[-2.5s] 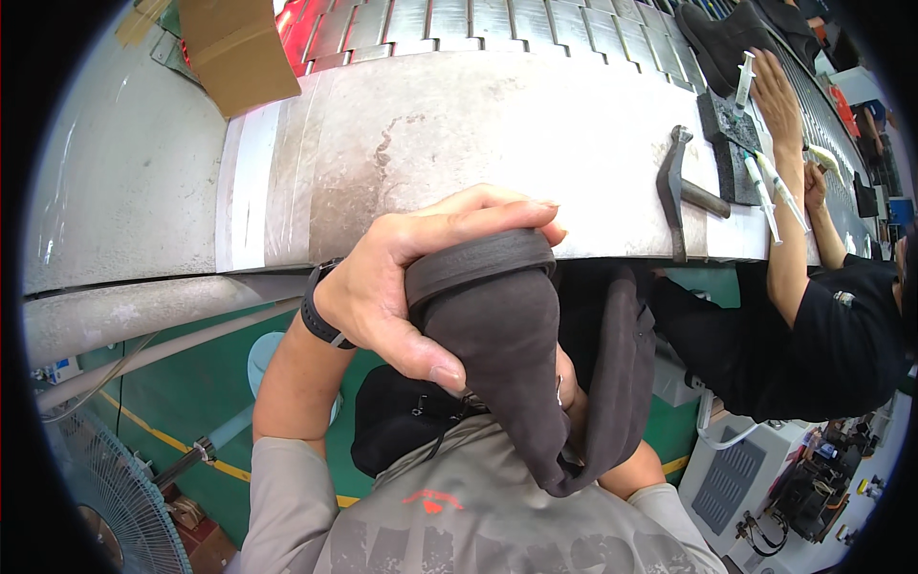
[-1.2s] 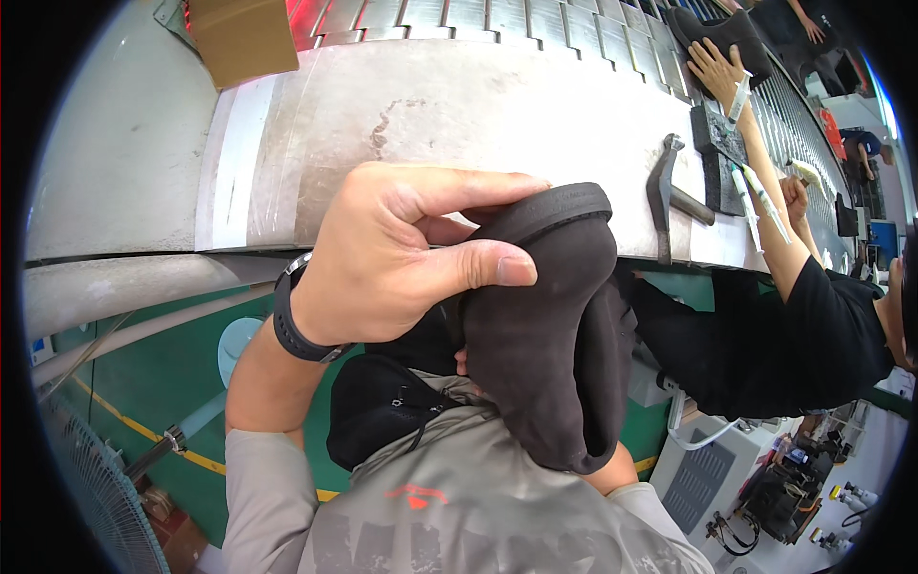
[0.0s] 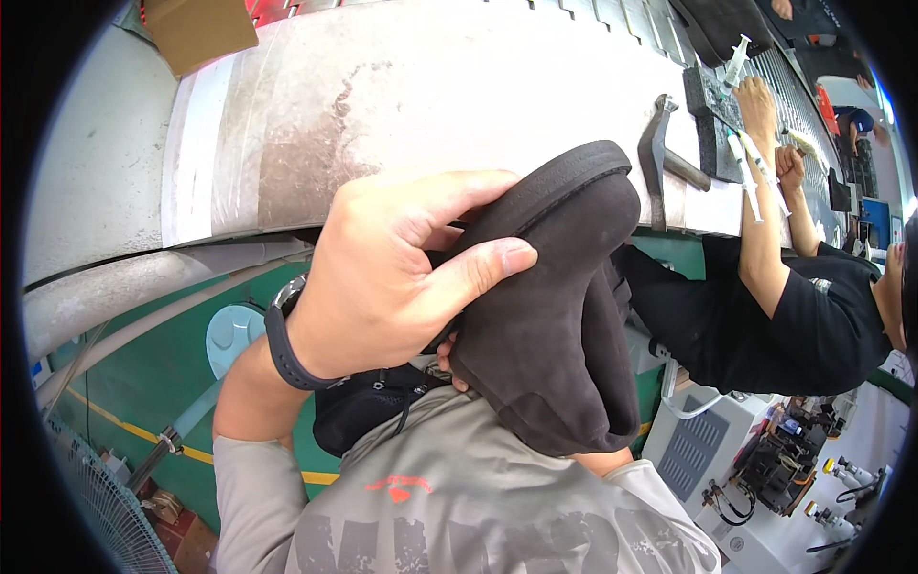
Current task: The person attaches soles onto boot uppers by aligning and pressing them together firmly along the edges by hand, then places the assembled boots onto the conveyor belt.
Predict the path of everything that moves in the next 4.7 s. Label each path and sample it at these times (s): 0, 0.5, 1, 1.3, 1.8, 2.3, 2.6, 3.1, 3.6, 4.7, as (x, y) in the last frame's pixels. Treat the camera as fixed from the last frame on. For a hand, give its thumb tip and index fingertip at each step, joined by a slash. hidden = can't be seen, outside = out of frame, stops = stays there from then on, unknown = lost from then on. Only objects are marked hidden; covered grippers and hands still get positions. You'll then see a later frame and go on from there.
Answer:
dark brown suede boot with black sole: (538, 309) (543, 316) (513, 317) (505, 305) (503, 299) (487, 309) (548, 305) (586, 323) (576, 325) (606, 49)
left hand: (515, 251)/(522, 183) (538, 279)/(524, 181) (539, 268)/(465, 191) (516, 220)/(447, 194) (510, 144)/(450, 190) (515, 163)/(420, 208) (578, 253)/(523, 137) (543, 296)/(553, 177) (539, 283)/(541, 201) (602, 92)/outside
right hand: (499, 296)/(463, 291) (525, 328)/(512, 261) (514, 321)/(497, 278) (488, 331)/(489, 278) (494, 317)/(488, 281) (501, 351)/(498, 290) (557, 341)/(494, 313) (532, 349)/(477, 361) (535, 340)/(469, 347) (704, 141)/(736, 95)

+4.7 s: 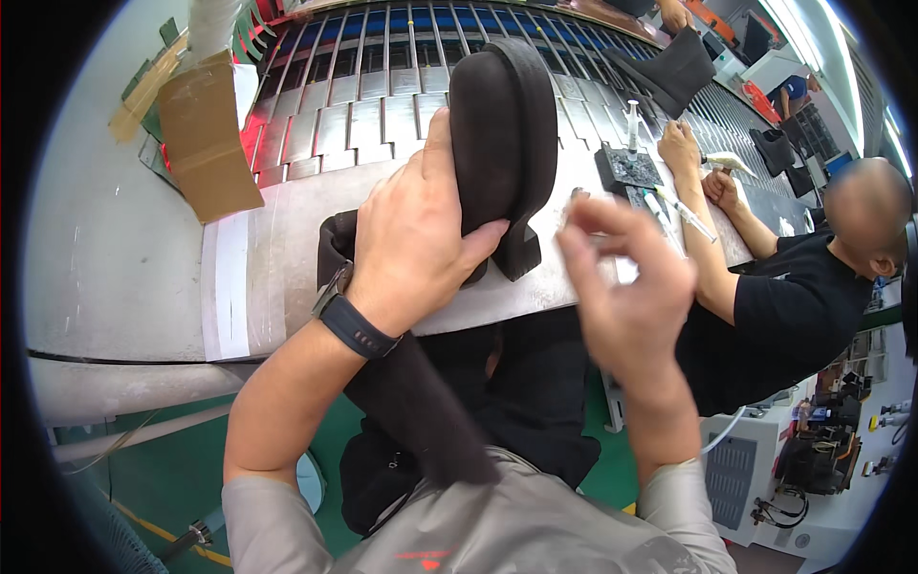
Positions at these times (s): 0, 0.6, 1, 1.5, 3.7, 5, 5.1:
dark brown suede boot with black sole: (485, 194) (476, 180) (472, 181) (474, 177) (429, 157) (430, 288) (379, 302)
left hand: (495, 222)/(440, 104) (488, 221)/(434, 111) (488, 221)/(433, 115) (485, 216)/(433, 117) (452, 215)/(401, 113) (380, 305)/(390, 224) (368, 282)/(377, 222)
right hand: (553, 237)/(570, 191) (516, 89)/(511, 63) (502, 111)/(499, 64) (505, 104)/(514, 73) outside/(394, 58) (444, 344)/(472, 150) (442, 366)/(445, 181)

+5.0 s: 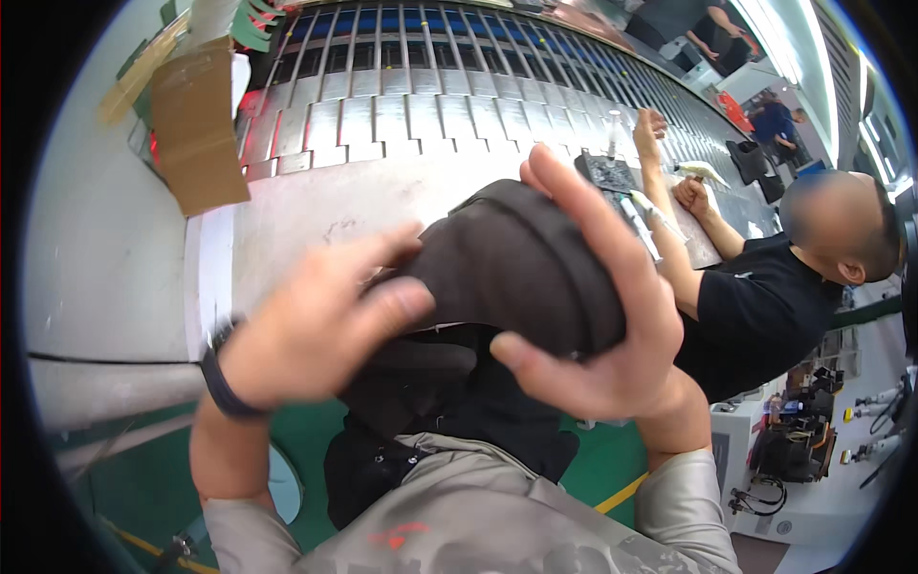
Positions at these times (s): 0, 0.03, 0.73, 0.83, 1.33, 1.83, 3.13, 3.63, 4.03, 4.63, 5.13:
dark brown suede boot with black sole: (480, 280) (460, 290) (421, 217) (409, 216) (428, 217) (414, 217) (427, 212) (420, 213) (444, 220) (443, 210) (453, 212)
left hand: (415, 298)/(416, 219) (396, 276)/(397, 217) (437, 153)/(378, 110) (440, 145)/(380, 116) (464, 159)/(406, 110) (425, 132)/(357, 107) (444, 135)/(379, 111) (431, 149)/(380, 97) (457, 175)/(425, 83) (510, 175)/(441, 102) (480, 166)/(443, 78)
right hand: (507, 329)/(563, 162) (502, 349)/(551, 186) (482, 281)/(477, 230) (497, 254)/(481, 213) (494, 196)/(482, 201) (471, 253)/(479, 188) (509, 234)/(481, 202) (502, 183)/(480, 154) (570, 77)/(531, 73) (580, 91)/(544, 72) (568, 84)/(528, 62)

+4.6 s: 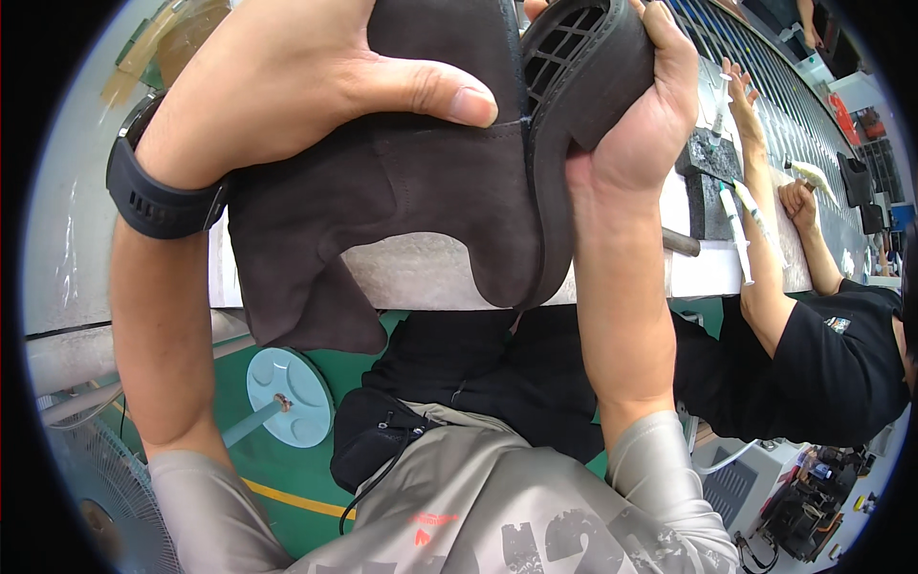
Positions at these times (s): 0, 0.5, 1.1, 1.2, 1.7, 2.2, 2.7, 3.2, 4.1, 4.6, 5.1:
dark brown suede boot with black sole: (423, 179) (440, 183) (457, 198) (454, 213) (473, 226) (488, 223) (564, 173) (599, 203) (459, 162) (596, 425) (527, 435)
left hand: (519, 133)/(409, 23) (480, 115)/outside (478, 157)/(416, 6) (480, 169)/(415, 15) (496, 187)/(451, 12) (507, 182)/outside (518, 237)/(492, 29) (535, 321)/(531, 77) (533, 84)/(424, 2) (506, 460)/(545, 332) (500, 476)/(504, 432)
right hand: (664, 18)/outside (641, 1)/outside outside outside (701, 36)/outside (703, 30)/outside (683, 60)/(652, 14) (722, 152)/(686, 70) (559, 145)/(554, 132) (763, 500)/(732, 183) (616, 518)/(634, 473)

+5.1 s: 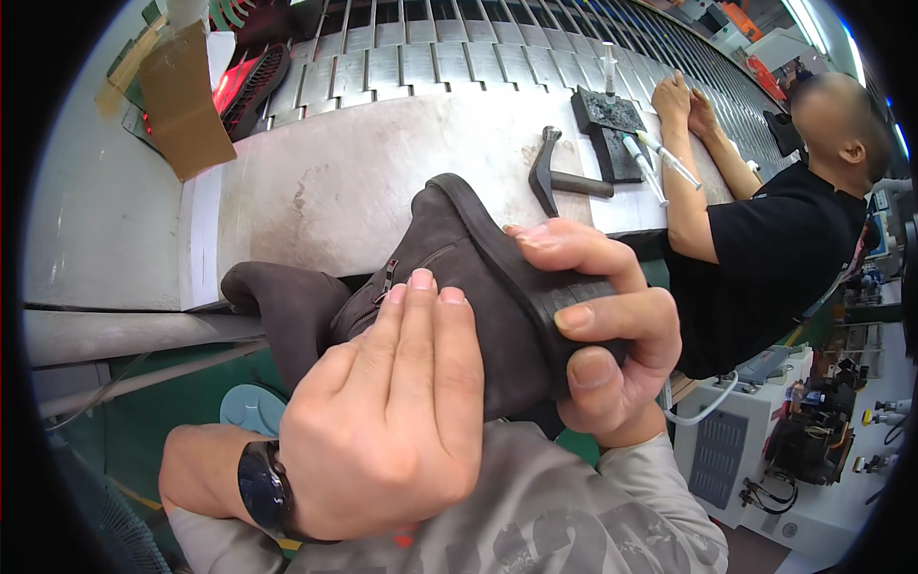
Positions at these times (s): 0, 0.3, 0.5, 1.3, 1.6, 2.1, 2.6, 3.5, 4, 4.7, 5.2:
dark brown suede boot with black sole: (459, 284) (449, 275) (442, 270) (382, 188) (386, 208) (392, 211) (385, 196) (383, 198) (404, 187) (446, 193) (453, 184)
left hand: (455, 369)/(438, 280) (439, 366)/(438, 296) (423, 346)/(437, 298) (377, 263)/(398, 212) (424, 297)/(411, 245) (401, 315)/(391, 253) (468, 323)/(407, 214) (452, 299)/(410, 223) (443, 288)/(400, 188) (450, 257)/(423, 141) (458, 247)/(416, 169)
right hand: (567, 355)/(561, 294) (565, 369)/(581, 322) (556, 380)/(571, 323) (442, 272)/(473, 174) (461, 262)/(487, 199) (456, 282)/(467, 227) (460, 231)/(431, 215) (464, 231)/(437, 203) (473, 202)/(480, 172) (460, 218)/(486, 241) (474, 159)/(484, 209)

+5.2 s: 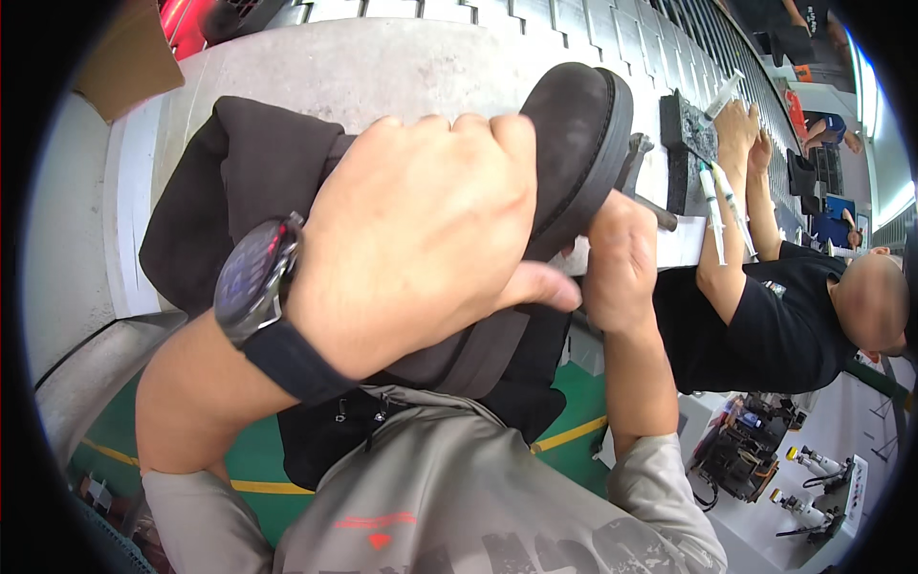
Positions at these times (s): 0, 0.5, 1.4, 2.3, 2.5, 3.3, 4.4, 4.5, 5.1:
dark brown suede boot with black sole: (545, 194) (559, 181) (537, 172) (418, 191) (455, 187) (456, 183) (473, 176) (479, 175) (432, 182)
left hand: (525, 287)/(486, 147) (549, 292)/(498, 155) (538, 246)/(495, 114) outside/(412, 14) (547, 44)/(469, 60) (515, 42)/(466, 32) (514, 289)/(577, 254) (510, 287)/(573, 250) (496, 334)/(456, 249)
right hand: (607, 186)/(569, 235) (576, 191)/(565, 231) (560, 0)/(545, 49) (555, 202)/(564, 237) (669, 87)/(610, 69) (601, 34)/(569, 44) (609, 293)/(596, 201) (591, 289)/(595, 200) (591, 34)/(575, 42)

